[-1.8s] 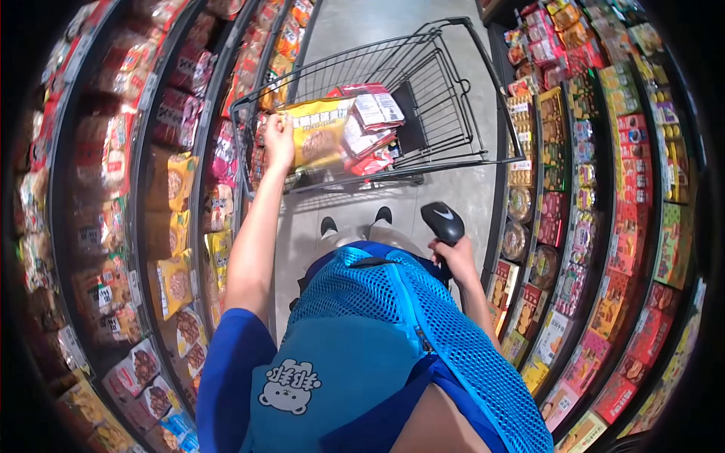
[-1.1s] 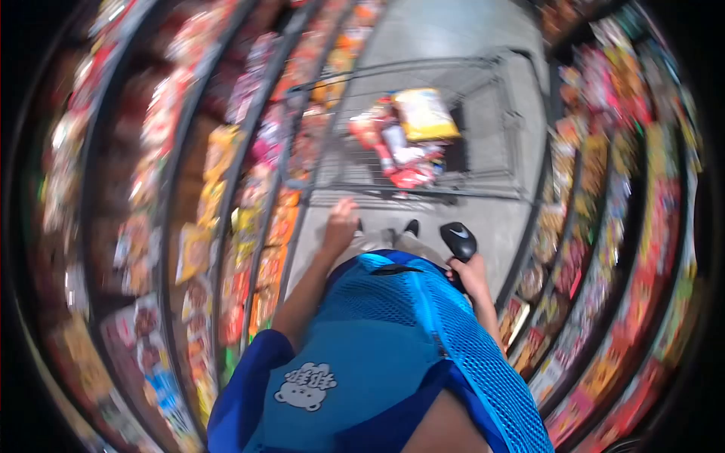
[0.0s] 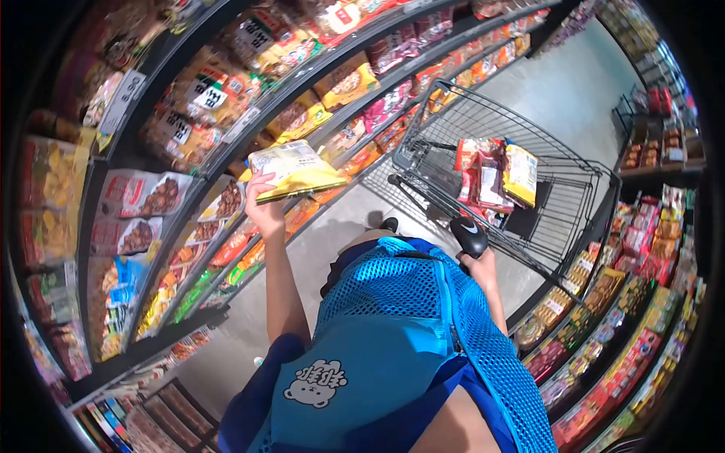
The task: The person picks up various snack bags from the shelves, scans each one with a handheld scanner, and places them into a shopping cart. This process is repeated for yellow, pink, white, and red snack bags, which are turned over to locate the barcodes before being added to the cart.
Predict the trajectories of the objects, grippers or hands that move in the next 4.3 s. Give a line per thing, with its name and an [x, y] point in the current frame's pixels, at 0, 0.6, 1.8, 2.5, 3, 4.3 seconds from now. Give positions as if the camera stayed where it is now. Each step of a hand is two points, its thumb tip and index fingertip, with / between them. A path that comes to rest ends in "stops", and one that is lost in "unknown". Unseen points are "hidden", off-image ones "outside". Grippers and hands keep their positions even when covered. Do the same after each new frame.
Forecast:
black handheld barcode scanner: [469, 237] [525, 199] [580, 270] [549, 304] [554, 269] [537, 299]
yellow snack bag: [292, 171] [435, 202] [503, 233] [531, 154] [515, 148] [485, 225]
left hand: [273, 184]/[272, 188] [448, 123]/[446, 127] [519, 271]/[518, 252] [566, 201]/[562, 180] [557, 197]/[553, 176] [472, 272]/[479, 253]
right hand: [460, 256]/[465, 246] [508, 219]/[513, 195] [565, 275]/[572, 265] [538, 314]/[542, 307] [544, 293]/[548, 276] [529, 313]/[536, 304]

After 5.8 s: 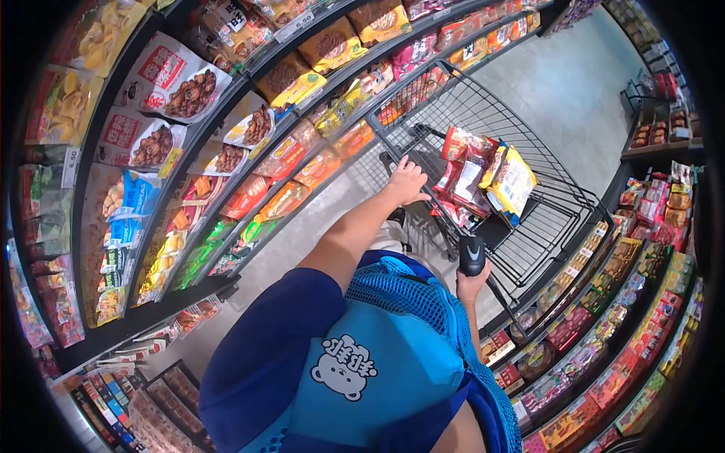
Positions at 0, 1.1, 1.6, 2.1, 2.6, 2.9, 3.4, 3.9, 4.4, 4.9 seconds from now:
black wire shopping cart: [489, 187] [469, 203] stops
black handheld barcode scanner: [471, 255] [468, 257] [423, 289] [420, 283] [384, 266] [401, 280] [381, 281] [426, 322] [373, 274] [397, 305]
white snack pouch: [252, 125] [239, 126] [239, 153] [241, 238] [301, 257] [333, 246] [344, 257] [349, 173] [354, 172] [377, 193]
left hand: [428, 199]/[422, 179] [238, 138]/[237, 140] [216, 164]/[219, 161] [222, 205]/[236, 209] [298, 216]/[315, 229] [298, 222]/[336, 238] [338, 231]/[356, 240] [337, 192]/[346, 171] [341, 189]/[349, 168] [371, 197]/[378, 184]
right hand: [460, 267]/[478, 253] [452, 278]/[468, 272] [408, 297]/[426, 293] [396, 288]/[412, 282] [358, 282]/[381, 257] [368, 287]/[391, 271] [352, 294]/[373, 280] [407, 327]/[415, 327] [356, 292]/[358, 290] [378, 317]/[384, 313]

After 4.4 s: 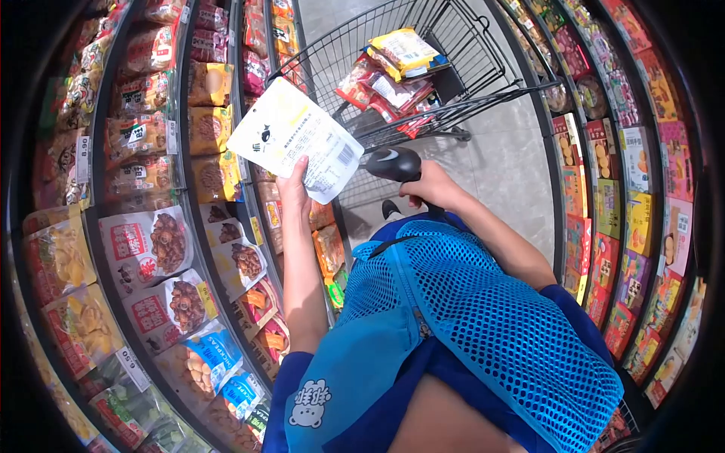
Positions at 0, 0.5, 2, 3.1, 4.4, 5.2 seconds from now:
black handheld barcode scanner: [394, 164] [446, 165] [406, 174] [390, 169] [420, 145] [355, 171]
white snack pouch: [297, 140] [333, 138] [413, 46] stops
white snack pouch: [244, 263] [244, 263] [242, 268] [280, 276] [285, 192] [252, 156]
left hand: [304, 158]/[295, 147] [334, 144]/[329, 136] [242, 282]/[239, 294] [233, 273]/[251, 262] [298, 209]/[287, 201] [261, 177]/[251, 166]
right hand: [405, 191]/[405, 189] [449, 189]/[450, 184] [417, 192]/[416, 182] [394, 195]/[389, 181] [427, 169]/[427, 165] [369, 192]/[369, 185]

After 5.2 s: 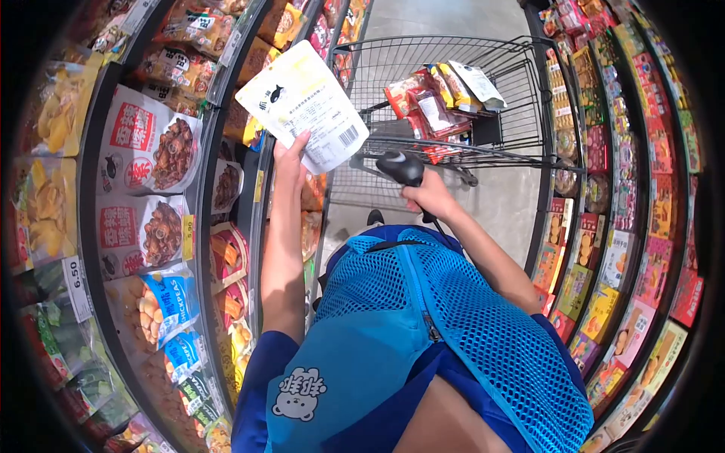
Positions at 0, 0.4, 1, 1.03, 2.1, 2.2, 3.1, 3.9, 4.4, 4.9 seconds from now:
black wire shopping cart: [451, 111] [451, 111] [451, 111] [451, 111] [453, 112] [452, 114] [432, 174] stops
black handheld barcode scanner: [400, 169] [408, 151] [486, 200] [493, 206] [507, 148] [507, 151] [486, 246] [468, 296] [438, 320] [426, 314]
white snack pouch: [302, 108] [310, 96] [398, 112] [409, 109] [471, 191] stops
pink and cream snack pouch: [228, 253] [228, 253] [228, 253] [228, 253] [228, 253] [228, 253] [228, 253] [226, 256] [230, 251] [263, 272]
left hand: [308, 132]/[299, 117] [315, 122]/[306, 107] [387, 121]/[381, 113] [397, 118]/[392, 111] [427, 147]/[407, 144] [427, 152]/[409, 149] [395, 266]/[389, 262] [236, 284]/[229, 284] [227, 280]/[226, 273] [267, 303]/[265, 295]
right hand: [406, 193]/[406, 187] [410, 186]/[411, 178] [481, 220]/[483, 213] [486, 224]/[488, 218] [512, 164]/[512, 152] [512, 168]/[511, 156] [484, 264]/[489, 256] [462, 312]/[470, 300] [431, 335]/[438, 324] [424, 331]/[433, 317]

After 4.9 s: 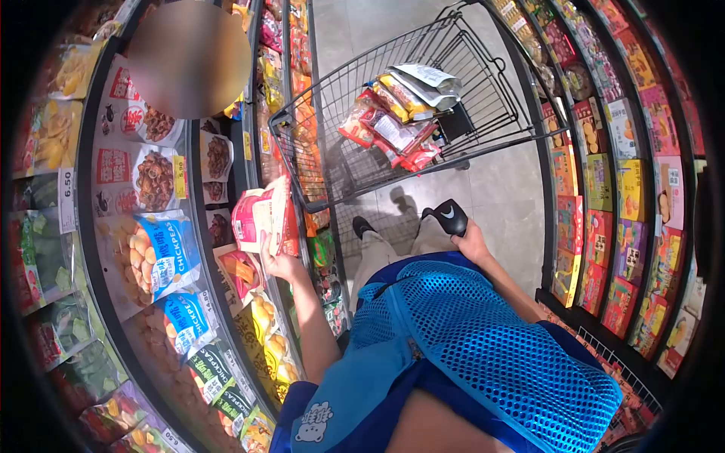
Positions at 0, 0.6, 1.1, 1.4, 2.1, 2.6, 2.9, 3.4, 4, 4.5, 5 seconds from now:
black handheld barcode scanner: [450, 217] [472, 166] [490, 167] [487, 165] [509, 161] [453, 186] [473, 187] [508, 209] [514, 214] [454, 202] [460, 200]
pink and cream snack pouch: [266, 221] [387, 254] [393, 193] [389, 195] [288, 127] [265, 119] [261, 123] [376, 124] [426, 135] stops
pink and cream snack pouch: [241, 275] [241, 275] [241, 275] [241, 275] [241, 275] [241, 275] [241, 275] [241, 275] [241, 275] [238, 275] [273, 270]
left hand: [273, 243]/[268, 234] [364, 225]/[382, 229] [390, 228]/[407, 196] [383, 267]/[399, 208] [335, 188]/[307, 166] [311, 175]/[285, 153] [308, 178]/[283, 159] [401, 154]/[391, 146] [392, 191]/[377, 178] [251, 305]/[243, 313] [272, 295]/[273, 291]
right hand: [454, 236]/[458, 220] [476, 203]/[464, 173] [484, 197]/[479, 168] [479, 193]/[477, 167] [502, 186]/[504, 183] [466, 222]/[457, 205] [477, 227]/[474, 214] [508, 232]/[511, 217] [510, 232]/[512, 230] [460, 221]/[461, 214] [463, 219]/[466, 211]

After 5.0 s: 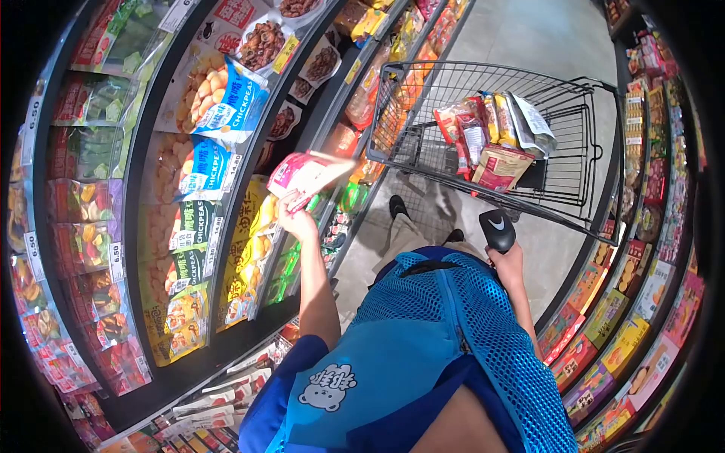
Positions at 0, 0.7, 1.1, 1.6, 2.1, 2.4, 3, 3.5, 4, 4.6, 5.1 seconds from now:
black wire shopping cart: [498, 142] [498, 142] [498, 142] [498, 142] [498, 142] [498, 142] [498, 142] [498, 142] [498, 142] [493, 147] [483, 181]
black handheld barcode scanner: [497, 230] [502, 192] [520, 207] [529, 207] [527, 246] [502, 214] [507, 216] [538, 282] [535, 246] [501, 200] [465, 260]
pink and cream snack pouch: [308, 179] [424, 227] [450, 192] [432, 152] [414, 76] [420, 82] [417, 89] [506, 134] [512, 176] stops
left hand: [293, 198]/[296, 195] [436, 171]/[438, 197] [425, 191]/[456, 181] [440, 192]/[430, 171] [428, 129]/[409, 104] [438, 138]/[416, 110] [437, 143]/[422, 124] [510, 165]/[505, 150] [405, 245]/[399, 227] [361, 292]/[356, 287] [359, 258]/[352, 241]
right hand: [489, 247]/[495, 243] [493, 227]/[497, 190] [507, 234]/[515, 205] [517, 227]/[532, 207] [519, 260]/[527, 251] [497, 240]/[500, 221] [504, 248]/[512, 218] [525, 298]/[531, 290] [526, 263]/[533, 254] [495, 217]/[503, 206] [457, 277]/[469, 268]

